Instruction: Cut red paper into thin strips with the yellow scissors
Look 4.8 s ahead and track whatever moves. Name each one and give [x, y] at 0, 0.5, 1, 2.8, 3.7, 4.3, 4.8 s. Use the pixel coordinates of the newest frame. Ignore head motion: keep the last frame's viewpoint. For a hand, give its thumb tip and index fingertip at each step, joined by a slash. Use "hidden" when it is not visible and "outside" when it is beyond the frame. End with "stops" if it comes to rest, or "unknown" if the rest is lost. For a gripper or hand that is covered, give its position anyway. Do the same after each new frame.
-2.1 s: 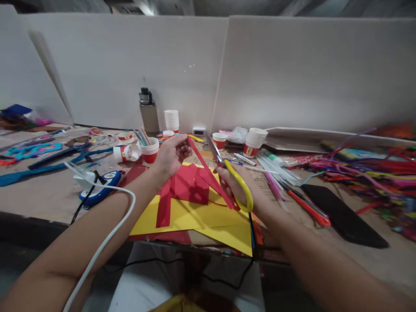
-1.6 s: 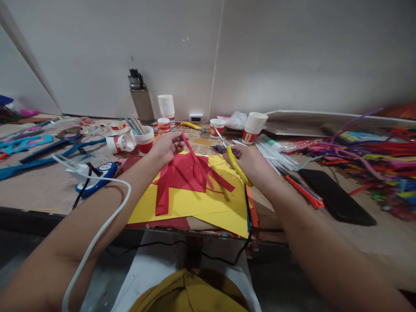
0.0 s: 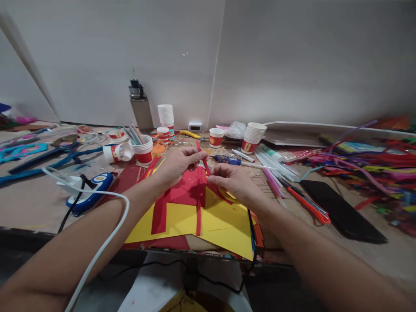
thin red paper strip: [203, 160] [193, 155] [190, 163] [148, 181] hidden hidden hidden
long red paper strip: [199, 211] [199, 211] [199, 211] [199, 211] [188, 207] [219, 154] [220, 152]
left hand: [207, 153]/[207, 159] [195, 142]/[195, 147] [195, 146]/[195, 152] [149, 106]/[150, 117] [193, 144]/[190, 150] [210, 167]/[212, 168] [212, 174]/[207, 173]
right hand: [208, 178]/[210, 178] [201, 188]/[206, 192] [211, 164]/[205, 173] [152, 149]/[155, 149] [195, 194]/[196, 201] [214, 162]/[214, 163] [214, 160]/[214, 161]

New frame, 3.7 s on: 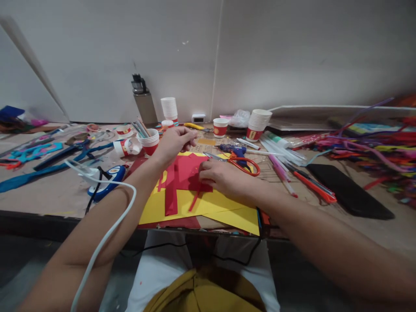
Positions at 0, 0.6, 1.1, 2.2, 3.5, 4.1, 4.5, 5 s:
yellow scissors: [233, 161] [233, 161] [233, 161] [233, 161] [233, 161] [226, 165] [236, 152] [236, 156]
long red paper strip: [197, 192] [224, 140] [225, 137] [229, 145] [205, 129] [192, 128] [184, 116] [180, 110]
left hand: [199, 132]/[196, 139] [216, 154]/[218, 154] [219, 159]/[214, 160] [224, 166]/[218, 166] [216, 145]/[211, 145] [201, 135]/[196, 136] [195, 127]/[189, 128] [189, 121]/[184, 123]
right hand: [203, 180]/[204, 187] [221, 147]/[220, 148] [220, 145]/[220, 147] [230, 138]/[232, 138] [212, 160]/[218, 161] [230, 171]/[229, 164] [233, 155]/[229, 140] [225, 159]/[226, 162]

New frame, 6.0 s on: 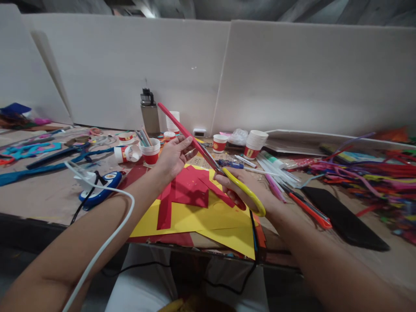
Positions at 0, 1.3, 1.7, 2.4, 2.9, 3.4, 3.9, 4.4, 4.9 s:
yellow scissors: [228, 176] [227, 176] [227, 176] [223, 177] [222, 179] stops
long red paper strip: [183, 131] [183, 131] [183, 131] [183, 135] [183, 136] [183, 135] [184, 139] [185, 140] [187, 142]
right hand: [215, 179]/[227, 186] [214, 178]/[226, 186] [214, 179]/[226, 187] [211, 181]/[220, 188] [210, 182]/[222, 189] [210, 182]/[221, 190] [210, 184]/[219, 190] stops

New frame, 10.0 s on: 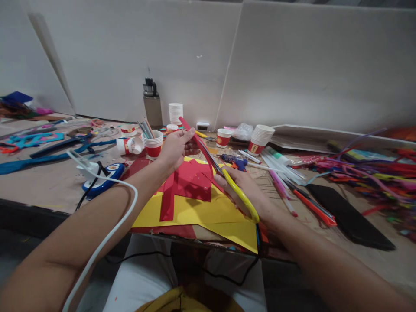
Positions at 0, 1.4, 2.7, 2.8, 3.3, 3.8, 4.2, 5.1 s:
long red paper strip: [196, 140] [195, 140] [200, 144] [200, 144] [200, 145] [201, 147] stops

